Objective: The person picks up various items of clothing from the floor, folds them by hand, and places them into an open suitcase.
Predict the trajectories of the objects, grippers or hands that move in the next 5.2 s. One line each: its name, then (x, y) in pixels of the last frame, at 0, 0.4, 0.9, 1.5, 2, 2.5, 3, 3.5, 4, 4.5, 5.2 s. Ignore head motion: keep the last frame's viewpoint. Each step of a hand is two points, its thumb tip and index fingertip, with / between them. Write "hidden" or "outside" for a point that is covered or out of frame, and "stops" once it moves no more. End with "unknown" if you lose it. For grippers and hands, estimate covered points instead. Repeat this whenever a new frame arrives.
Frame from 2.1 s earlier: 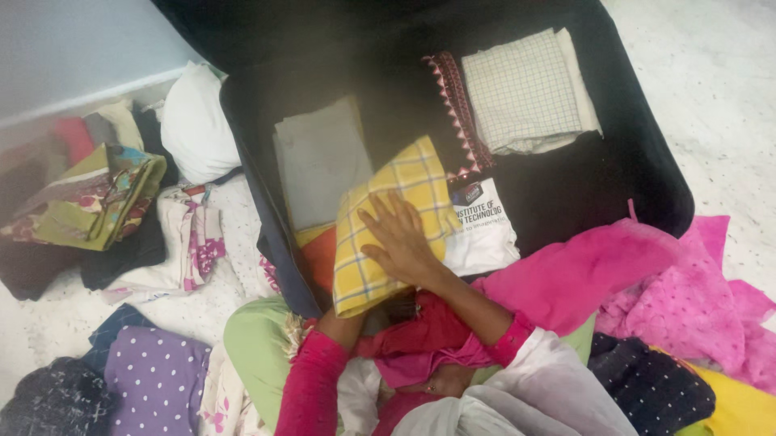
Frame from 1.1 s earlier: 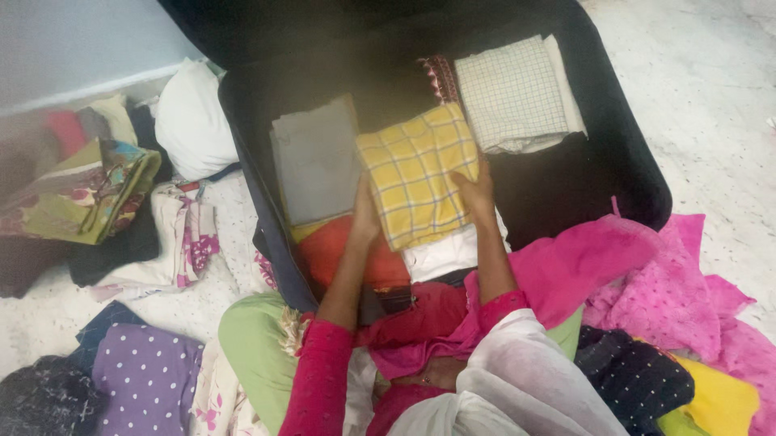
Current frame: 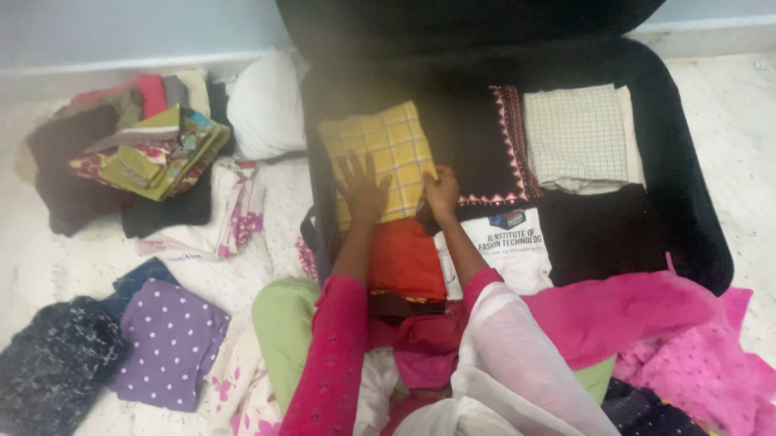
folded yellow checked cloth: (378, 161) (378, 178) stops
dark red garment: (415, 332) (415, 332) (402, 310) (406, 307) (411, 292) (367, 315) (389, 287) (380, 275) (372, 278) (369, 266) (383, 296)
left hand: (390, 173)/(368, 148) (394, 208)/(392, 187) (361, 331)/(352, 308) (369, 323)/(358, 315) (336, 331)/(331, 311) (261, 341)/(258, 335) (335, 223)/(327, 215) (300, 261)/(301, 260) (315, 270)/(312, 266) (265, 265)/(289, 254) (313, 291)/(327, 275)
right hand: (426, 172)/(434, 168) (432, 190)/(434, 180) (411, 324)/(410, 301) (394, 344)/(395, 308) (431, 312)/(430, 301) (407, 317)/(410, 316) (421, 288)/(421, 276) (381, 317)/(383, 300) (379, 318)/(381, 300) (333, 322)/(325, 306) (382, 349)/(375, 330)

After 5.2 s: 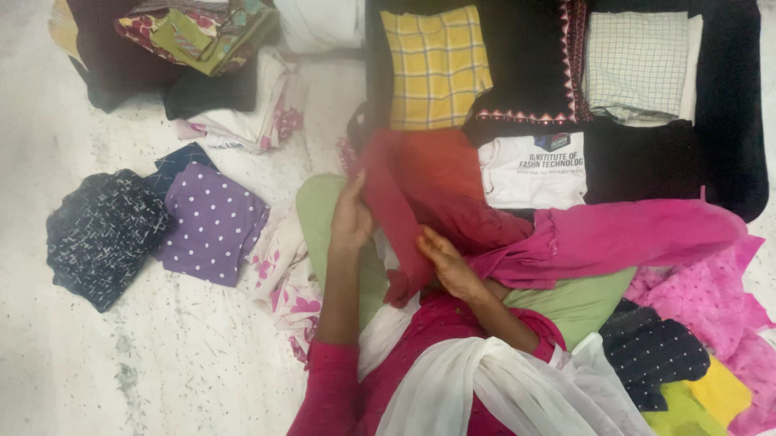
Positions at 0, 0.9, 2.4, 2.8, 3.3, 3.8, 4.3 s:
dark red garment: (406, 212) (414, 197) (414, 205) (418, 193) (419, 192) (414, 183) (400, 187)
left hand: (359, 175)/(370, 165) (359, 160)/(387, 150) (345, 141)/(369, 128) (341, 115)/(367, 109) (361, 123)/(374, 112) (407, 167)/(403, 160) (382, 169)/(379, 164)
right hand: (419, 239)/(409, 226) (429, 201)/(433, 181) (441, 280)/(432, 264) (480, 243)/(478, 218) (484, 240)/(484, 217) (431, 221)/(441, 197) (399, 196)/(406, 178)

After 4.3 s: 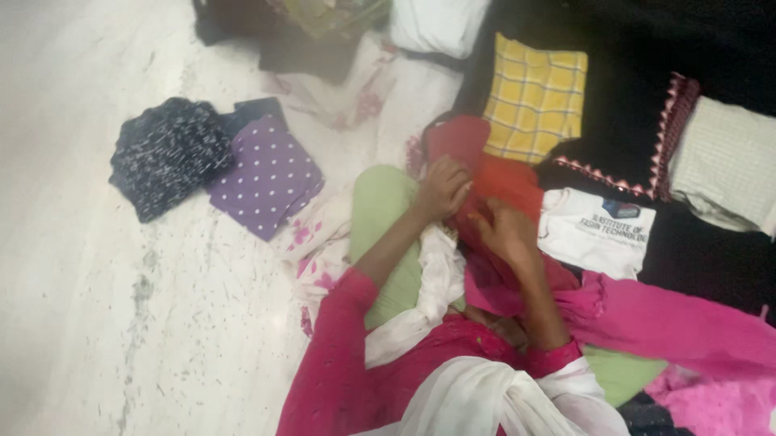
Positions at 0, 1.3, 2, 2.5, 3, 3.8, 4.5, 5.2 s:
dark red garment: (475, 206) (482, 224) (482, 224) (484, 227) (486, 241) (471, 213) (462, 239) (462, 239)
left hand: (466, 183)/(466, 178) (419, 143)/(420, 139) (531, 117)/(523, 89) (467, 122)/(470, 114) (472, 154)/(475, 129) (449, 91)/(440, 93) (509, 125)/(509, 110) (532, 101)/(523, 66)
right hand: (473, 215)/(485, 200) (552, 169)/(569, 156) (564, 163)/(576, 155) (563, 162)/(574, 155) (559, 163)/(571, 155) (552, 170)/(564, 161) stops

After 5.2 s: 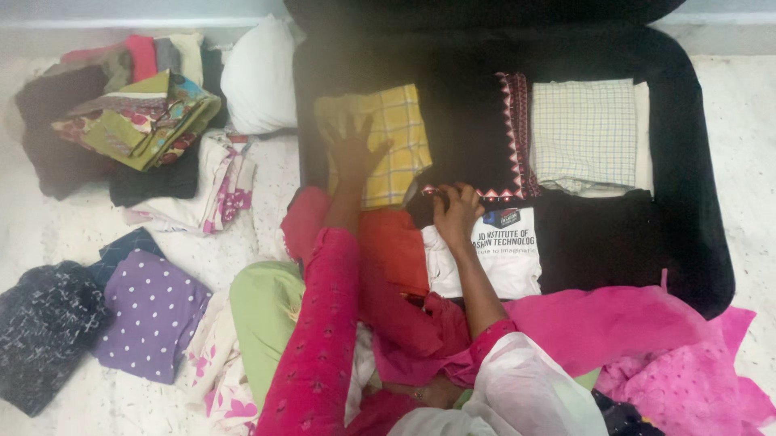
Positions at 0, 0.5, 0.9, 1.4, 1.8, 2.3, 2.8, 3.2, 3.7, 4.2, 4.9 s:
left hand: (390, 144)/(369, 116) (356, 120)/(331, 108) (356, 134)/(337, 124) (355, 122)/(344, 110) (412, 100)/(400, 75) (425, 137)/(413, 111) (464, 181)/(460, 149) (454, 188)/(458, 155) stops
right hand: (436, 198)/(441, 188) (438, 194)/(444, 184) (440, 192)/(444, 181) (442, 194)/(447, 184) (448, 193)/(453, 182) (447, 189)/(452, 185) (462, 186)/(461, 183) (450, 182)/(464, 162) (481, 169)/(507, 155) (547, 136)/(578, 121) (598, 102)/(628, 94)

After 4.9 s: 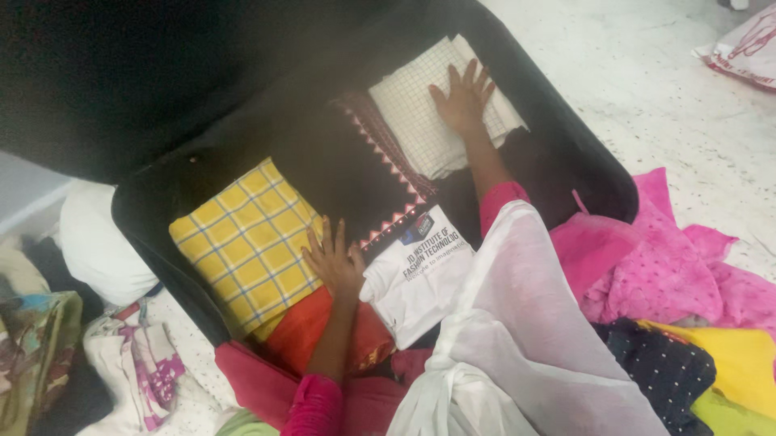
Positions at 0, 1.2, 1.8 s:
right hand: (430, 90)/(452, 67) (393, 112)/(409, 81) (409, 205)/(408, 192)

